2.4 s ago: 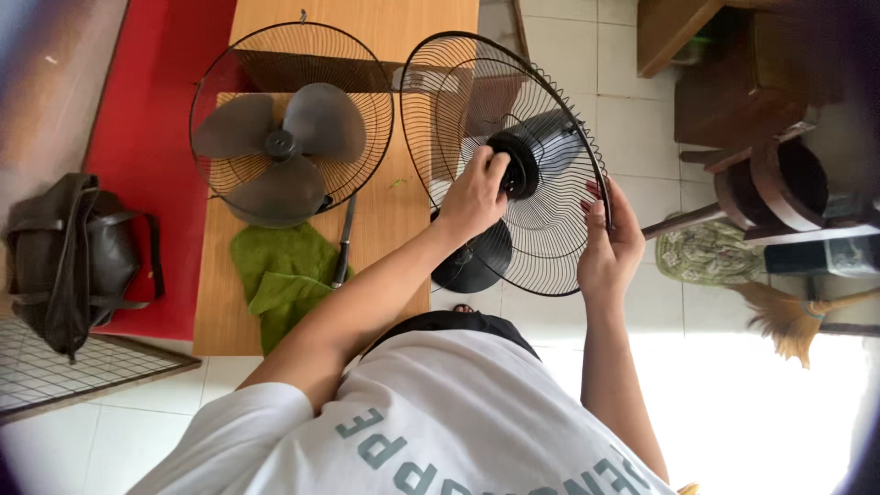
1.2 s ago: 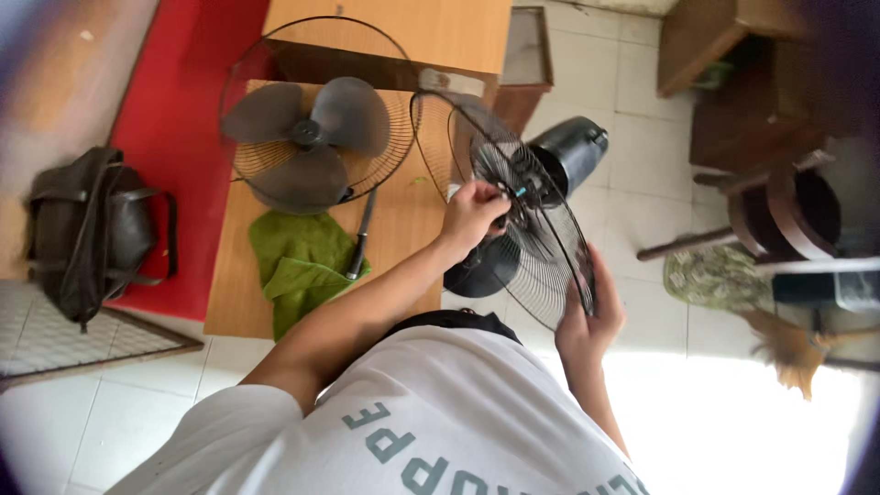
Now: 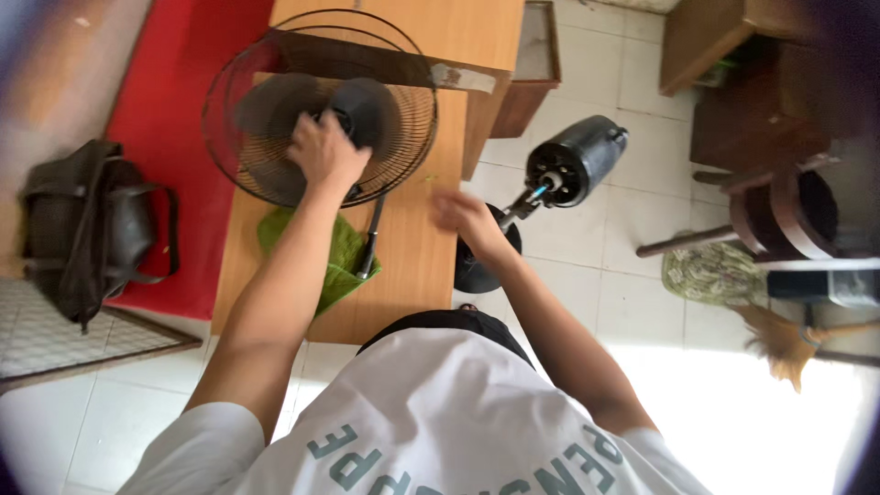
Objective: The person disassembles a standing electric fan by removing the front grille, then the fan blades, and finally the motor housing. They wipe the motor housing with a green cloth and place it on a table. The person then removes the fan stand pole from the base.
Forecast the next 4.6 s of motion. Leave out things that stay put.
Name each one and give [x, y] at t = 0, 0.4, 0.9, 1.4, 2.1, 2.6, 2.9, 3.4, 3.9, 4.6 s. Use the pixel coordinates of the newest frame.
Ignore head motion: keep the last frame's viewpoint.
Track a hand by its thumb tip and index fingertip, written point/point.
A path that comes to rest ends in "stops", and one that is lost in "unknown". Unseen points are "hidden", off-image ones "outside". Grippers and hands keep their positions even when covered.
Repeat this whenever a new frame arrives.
black fan motor housing: [575, 161] [575, 161] [578, 173] [609, 145] outside outside outside outside outside [781, 219]
fan stand pole with round black base: [481, 254] [481, 254] [481, 254] [514, 264] [576, 312] [555, 264] [552, 288] [550, 275] [496, 264] [494, 265]
left hand: [373, 149]/[333, 109] [630, 214]/[623, 103] [628, 178]/[571, 128] [532, 146]/[529, 161] [772, 236]/[774, 130] [763, 291]/[811, 176] [698, 284]/[673, 266] [604, 206]/[587, 215] [526, 248]/[515, 245] [488, 236]/[491, 231]
right hand: [451, 201]/[443, 189] [562, 263]/[565, 250] [537, 232]/[583, 210] [594, 184]/[606, 178] outside outside outside outside outside [768, 262]/[724, 279]

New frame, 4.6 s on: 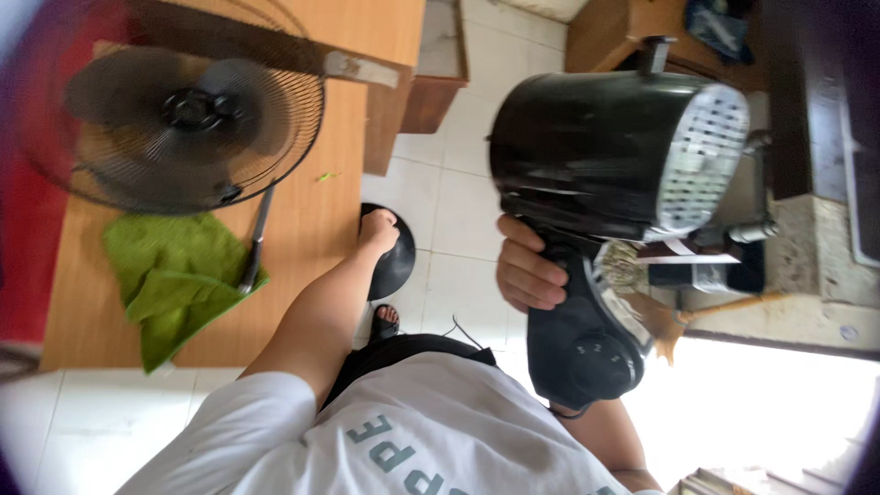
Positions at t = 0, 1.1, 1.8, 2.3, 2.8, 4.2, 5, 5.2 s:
black fan motor housing: [605, 193] [340, 94] [221, 122] [174, 149] [206, 94] [300, 200] [248, 153] [251, 254]
fan stand pole with round black base: [385, 253] [147, 222] stops
green cloth: [175, 278] [76, 258] hidden outside outside outside outside outside
left hand: [391, 227]/[393, 222] [199, 293]/[186, 267] [142, 223]/[90, 179] [151, 187]/[186, 174] [184, 218]/[220, 206] [255, 150]/[207, 85] outside [186, 203]/[174, 115]
right hand: [576, 225]/[543, 243] [335, 148]/[327, 105] [257, 168]/[225, 160] [182, 233]/[204, 170] [176, 186]/[207, 143] [259, 224]/[268, 189] [221, 239]/[230, 212] [218, 264]/[217, 241]

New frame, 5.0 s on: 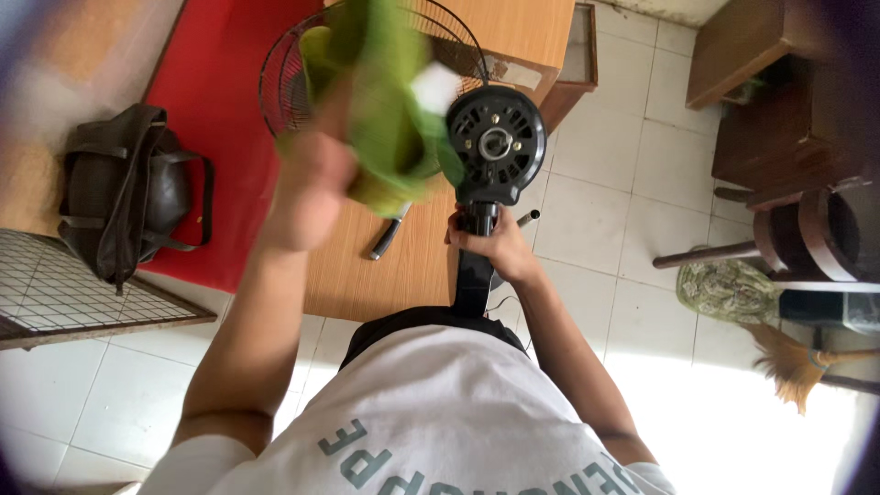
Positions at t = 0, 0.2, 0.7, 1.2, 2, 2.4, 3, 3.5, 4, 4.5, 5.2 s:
black fan motor housing: [491, 158] [478, 254] [509, 237] [541, 198] [536, 169] [704, 144] outside [782, 144] [827, 52] [734, 27] [583, 90]
green cloth: [378, 103] [502, 154] [509, 177] [488, 259] [438, 125] [551, 117] [449, 243] [517, 169] [467, 189] [362, 158] [449, 251]
left hand: [358, 155]/[377, 77] [473, 204]/[496, 124] [501, 204]/[490, 175] [469, 265]/[467, 260] [473, 203]/[490, 72] [583, 184]/[554, 94] [453, 233]/[452, 195] [535, 280]/[487, 145] [526, 212]/[488, 173] [444, 230]/[433, 168] [478, 268]/[462, 237]
right hand: [452, 236]/[458, 212] [449, 259]/[448, 238] [462, 271]/[466, 253] [489, 265]/[494, 237] [535, 251]/[517, 200] [613, 201]/[622, 159] outside outside/[847, 108] [842, 128]/[726, 74] [768, 113]/[626, 105] [598, 154]/[558, 113]

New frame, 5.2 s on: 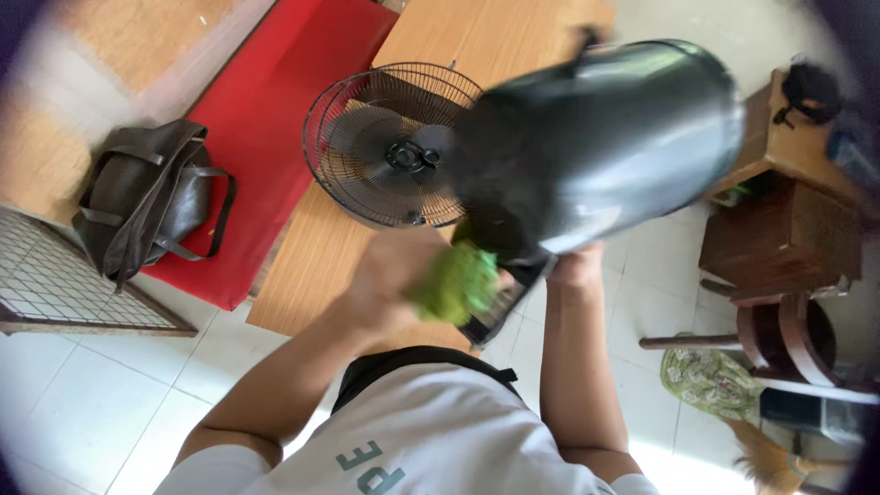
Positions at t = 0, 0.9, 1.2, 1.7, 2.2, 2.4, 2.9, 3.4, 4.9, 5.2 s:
black fan motor housing: [584, 158] [487, 221] [475, 247] [511, 248] [494, 294] [461, 311] [478, 260] [481, 256] [544, 301] [577, 315]
green cloth: [457, 282] [421, 167] [427, 169] [454, 236] [488, 216] [514, 274] [452, 179] [464, 187] [428, 210] [443, 174]
left hand: [481, 301]/[469, 270] [436, 158]/[427, 139] [439, 181]/[457, 167] [477, 239]/[462, 212] [486, 237]/[472, 182] [523, 279]/[529, 251] [465, 194]/[473, 190] [468, 193]/[458, 174] [446, 231]/[448, 221] [489, 209]/[475, 208]
right hand: [594, 214]/[561, 175] [463, 261]/[484, 245] [476, 289]/[494, 267] [557, 240]/[525, 218] [522, 232]/[476, 218] [505, 257]/[460, 248] [521, 227]/[471, 213] [483, 234]/[482, 226] [606, 318]/[571, 278] [650, 359]/[603, 292]

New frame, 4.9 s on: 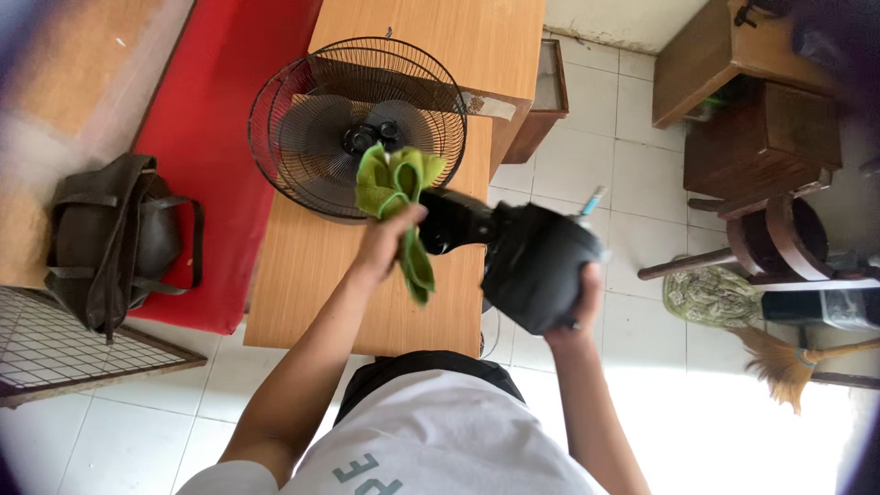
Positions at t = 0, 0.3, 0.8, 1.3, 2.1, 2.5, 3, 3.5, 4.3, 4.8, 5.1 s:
black fan motor housing: [529, 261] [564, 267] [586, 288] [554, 282] [527, 241] [518, 230] [520, 235] [518, 239] [480, 260] [450, 226] [432, 227]
green cloth: [396, 195] [401, 155] [372, 117] [498, 208] [523, 164] [495, 176] [482, 185] [462, 177] [441, 206] [387, 200] [395, 153]
left hand: [418, 213]/[420, 201] [455, 181]/[442, 182] [411, 132]/[405, 120] [489, 245]/[497, 194] [503, 189]/[490, 151] [486, 207]/[491, 176] [506, 185]/[501, 176] [472, 175]/[466, 164] [449, 174]/[455, 174] [393, 154]/[430, 165] [385, 169]/[419, 175]
right hand: [592, 265]/[551, 232] [641, 296]/[585, 239] [633, 359]/[613, 255] [607, 308]/[571, 253] [593, 214]/[536, 183] [576, 211]/[525, 185] [565, 227]/[528, 201] [541, 245]/[529, 211] [474, 297]/[505, 196] [541, 290]/[626, 193] [592, 300]/[614, 201]

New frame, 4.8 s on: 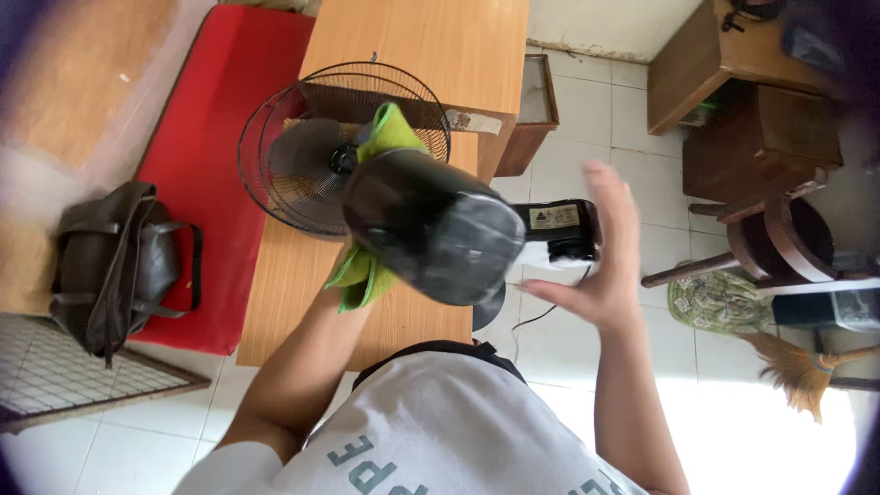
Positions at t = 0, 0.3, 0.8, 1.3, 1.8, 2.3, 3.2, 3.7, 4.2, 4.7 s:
black fan motor housing: [440, 230] [424, 231] [387, 195] [444, 224] [440, 178] [456, 172] [455, 211] [471, 197] [507, 191] [494, 206]
green cloth: [378, 206] [385, 161] [379, 259] [401, 269] [313, 166] [425, 115] [357, 129] [292, 111] [396, 201] [502, 145]
left hand: [382, 162]/[418, 171] [376, 177]/[409, 182] [382, 169]/[412, 176] [429, 168]/[451, 176] [303, 142]/[327, 131] [431, 106]/[406, 76] [381, 134]/[387, 132] [312, 116]/[313, 101] [390, 190]/[388, 170] [499, 187]/[503, 146]
right hand: [531, 289]/[610, 188] [580, 296]/[603, 199] [529, 322]/[538, 254] [459, 286]/[447, 139] [431, 219]/[471, 108] [434, 184]/[490, 114] [451, 238]/[483, 167] [461, 221]/[502, 158] [491, 217]/[543, 155] [465, 213]/[528, 142]

